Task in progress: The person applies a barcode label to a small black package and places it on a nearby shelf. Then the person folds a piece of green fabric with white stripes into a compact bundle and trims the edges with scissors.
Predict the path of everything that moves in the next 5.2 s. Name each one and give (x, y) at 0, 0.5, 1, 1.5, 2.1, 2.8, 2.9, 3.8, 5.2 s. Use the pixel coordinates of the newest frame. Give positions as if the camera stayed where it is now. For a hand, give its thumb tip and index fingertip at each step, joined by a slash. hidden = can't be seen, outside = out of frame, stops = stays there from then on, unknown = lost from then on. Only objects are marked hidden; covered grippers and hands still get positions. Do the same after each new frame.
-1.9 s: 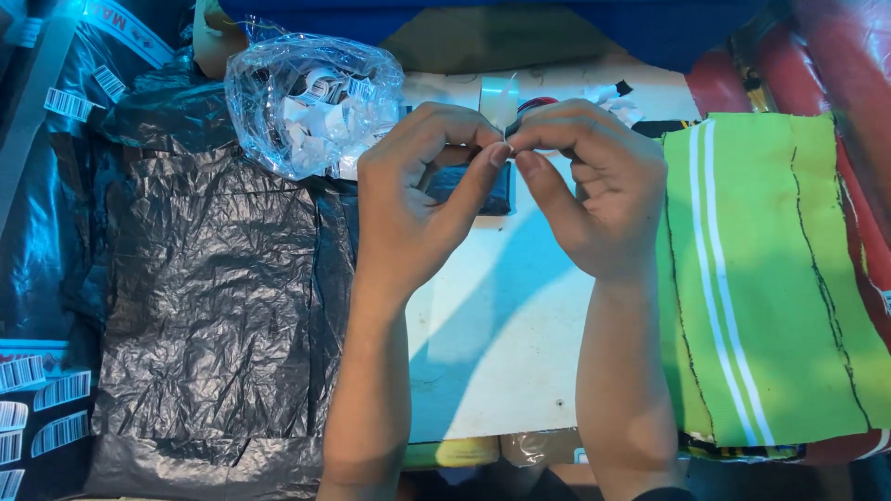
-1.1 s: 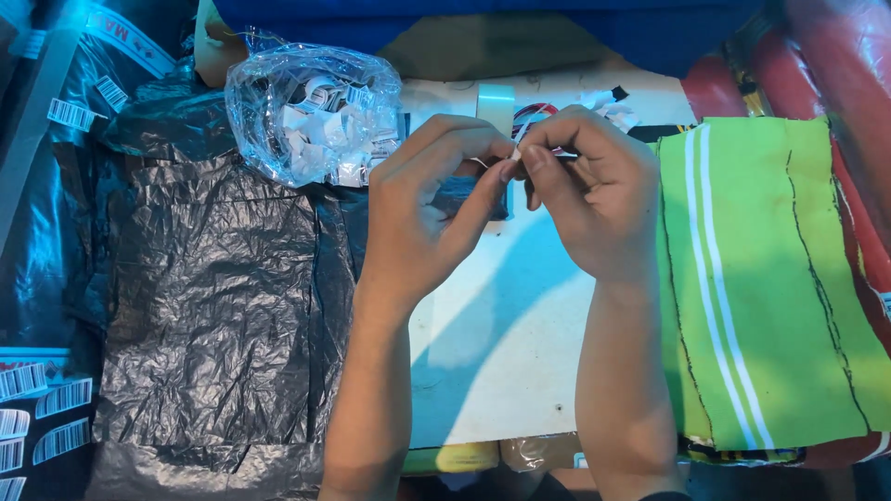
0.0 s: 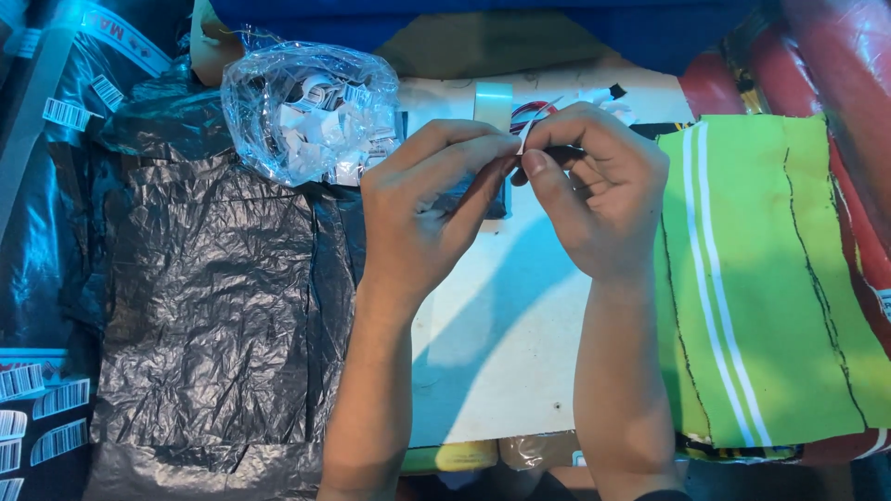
white barcode label: (528, 129) (519, 122) (524, 129) (525, 133) (523, 131) (522, 123) (521, 125) (537, 129) (524, 110)
left hand: (511, 162)/(517, 144) (513, 164)/(514, 149) (506, 160)/(511, 151) (504, 160)/(515, 154) (502, 160)/(511, 149) (486, 159)/(496, 162) (488, 162)/(500, 162) (515, 173)/(524, 159) (513, 158)/(521, 146)
right hand: (530, 146)/(527, 150) (530, 149)/(523, 154) (524, 151)/(526, 163) (522, 150)/(520, 162) (521, 149)/(516, 157) (503, 156)/(506, 170) (507, 159)/(513, 173) (538, 157)/(538, 164) (540, 148)/(536, 160)

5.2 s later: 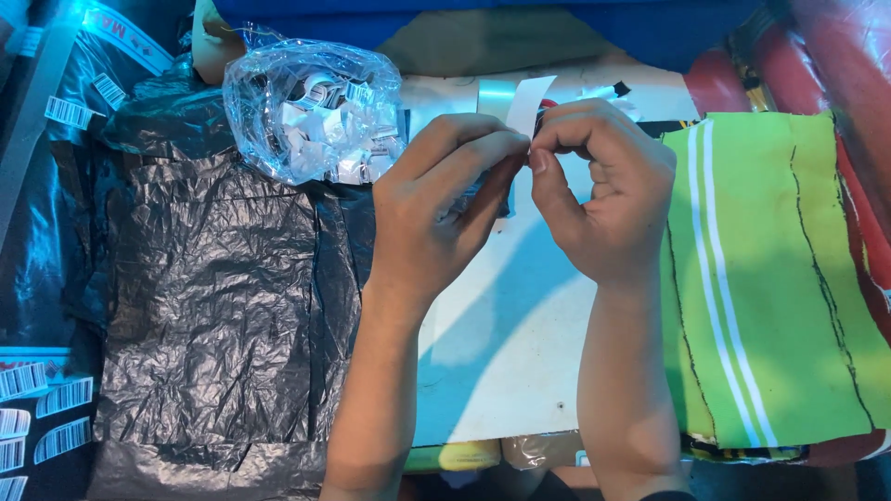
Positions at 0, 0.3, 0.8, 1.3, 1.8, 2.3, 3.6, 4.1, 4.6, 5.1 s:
white barcode label: (526, 106) (541, 118) (544, 132) (522, 123) (522, 129) (517, 122) (519, 122) (515, 130) (512, 128) (505, 103)
left hand: (515, 155)/(523, 142) (521, 160)/(529, 143) (522, 165)/(531, 164) (501, 169)/(498, 175) (500, 166)/(496, 177) (493, 163)/(491, 166) (486, 166)/(489, 171) (484, 175)/(480, 182) (483, 173)/(483, 180) (479, 147)/(491, 143)
right hand: (543, 144)/(539, 156) (541, 144)/(549, 161) (543, 147)/(549, 163) (517, 162)/(516, 169) (524, 161)/(526, 167) (506, 157)/(508, 168) (505, 160)/(505, 168) (500, 173)/(502, 178) (514, 167)/(514, 171) (501, 153)/(507, 138)

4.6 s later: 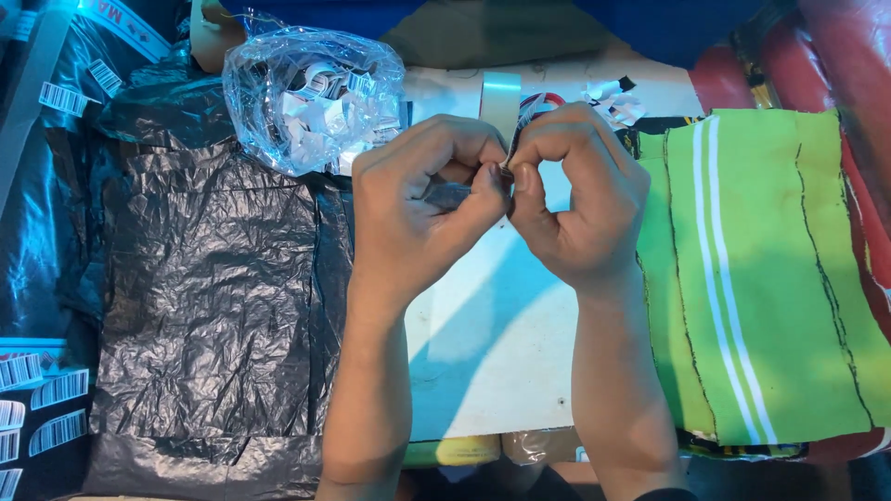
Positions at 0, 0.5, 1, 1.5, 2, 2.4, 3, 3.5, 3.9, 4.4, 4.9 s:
white barcode label: (523, 118) (517, 92) (506, 77) (506, 123) (472, 138) (486, 144) (489, 139) (513, 104) (476, 82) (508, 107) (484, 148)
white label backing paper: hidden hidden hidden (523, 129) (526, 145) (544, 97) (497, 118) (522, 139) (608, 94) hidden hidden
left hand: (492, 165)/(492, 172) (490, 137)/(502, 134) (503, 126)/(509, 117) (480, 129)/(491, 130) (437, 127)/(441, 135) (441, 130)/(458, 142) (466, 132)/(477, 139) (489, 127)/(506, 113) (449, 90)/(462, 86) (457, 105)/(494, 116) (395, 99)/(454, 114)
right hand: (525, 159)/(524, 163) (512, 144)/(518, 128) (534, 120)/(522, 117) (541, 129)/(535, 135) (565, 148)/(554, 156) (584, 115)/(573, 118) (546, 121)/(526, 131) (548, 117)/(536, 125) (629, 96)/(628, 82) (591, 72)/(535, 110) (496, 150)/(492, 162)

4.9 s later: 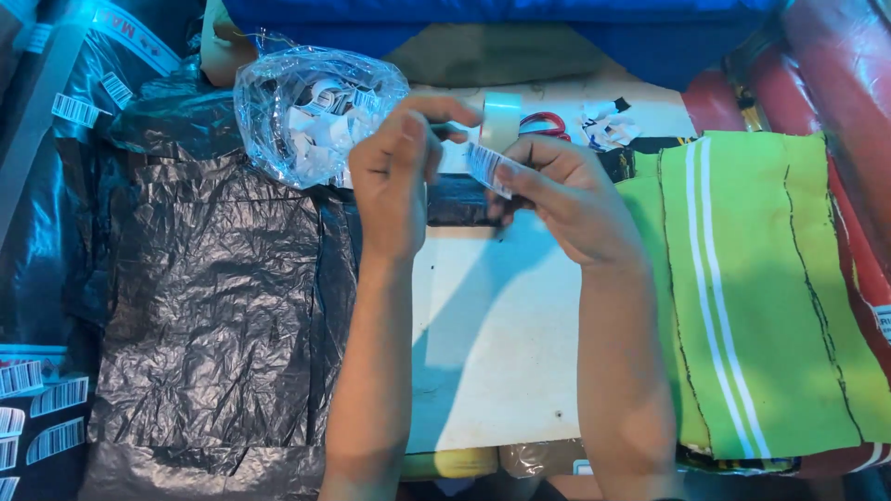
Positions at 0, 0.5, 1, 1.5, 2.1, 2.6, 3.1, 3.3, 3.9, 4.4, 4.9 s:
white barcode label: (489, 168) (540, 120) (481, 188) (475, 200) (468, 190) (471, 190) (516, 171) (521, 165) (481, 204) (472, 215) (471, 217)
small black package: (464, 202) (471, 201) (481, 221) (475, 228) (475, 228) (475, 228) (480, 224) (489, 221) (474, 226) stops
left hand: (408, 124)/(462, 137) (448, 184)/(453, 166) (464, 203)/(467, 183) (445, 190)/(449, 165) (443, 186)/(438, 163) (449, 189)/(441, 164) (489, 223)/(482, 190) (507, 226)/(493, 185) (427, 175)/(443, 167) (436, 185)/(448, 174) (432, 184)/(446, 174)
right hand: (500, 171)/(496, 182) (552, 123)/(547, 131) (494, 190)/(495, 196) (485, 193)/(484, 204) (496, 192)/(491, 176) (488, 188)/(490, 184) (534, 172)/(532, 173) (537, 168)/(534, 170) (496, 195)/(493, 199) (486, 207)/(487, 209) (483, 209)/(485, 209)

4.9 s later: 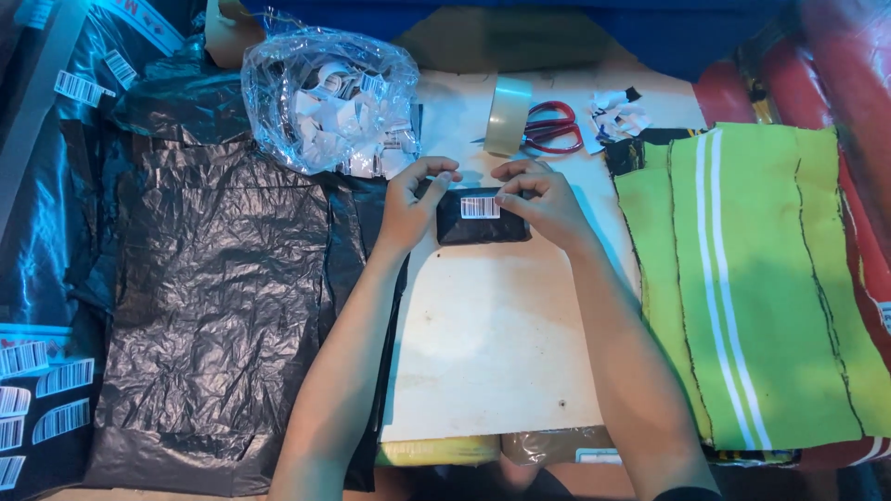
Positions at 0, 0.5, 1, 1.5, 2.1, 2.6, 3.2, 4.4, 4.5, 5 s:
small black package: (483, 217) (483, 217) (483, 217) (483, 217) (483, 217) (483, 217) (484, 218) (479, 193) stops
left hand: (442, 173)/(456, 163) (446, 174)/(457, 172) (458, 192)/(464, 190) (462, 205)/(466, 196) (465, 213)/(467, 200) (468, 215)/(466, 202) (469, 216)/(468, 202) (463, 201)/(455, 136) (460, 201)/(453, 139) (472, 195)/(455, 147)
right hand: (492, 200)/(494, 199) (495, 199)/(494, 200) (495, 199)/(495, 201) (496, 199)/(494, 202) (496, 200)/(494, 204) (499, 187)/(504, 182) (496, 214)/(496, 201) (486, 190)/(502, 151) (487, 189)/(500, 152) (474, 213)/(495, 152)

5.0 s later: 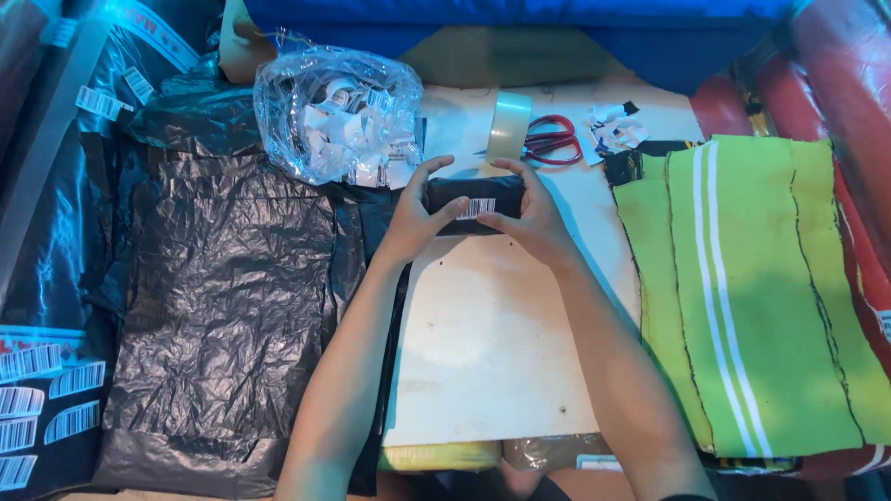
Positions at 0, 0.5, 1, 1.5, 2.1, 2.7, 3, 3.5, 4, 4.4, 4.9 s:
left hand: (474, 205)/(457, 158) (470, 201)/(458, 159) (472, 204)/(456, 161) (468, 198)/(453, 159) (469, 211)/(454, 158) (466, 199)/(452, 156) (470, 202)/(455, 157) (469, 200)/(456, 159) (467, 199)/(456, 159) (472, 218)/(456, 155) (454, 223)/(464, 156)
right hand: (475, 223)/(495, 163) (479, 225)/(497, 169) (482, 208)/(495, 183) (484, 203)/(496, 174) (485, 205)/(500, 165) (473, 227)/(494, 166) (486, 208)/(494, 174) (471, 210)/(502, 162) (491, 206)/(502, 163) (470, 223)/(500, 159) (488, 228)/(493, 169)

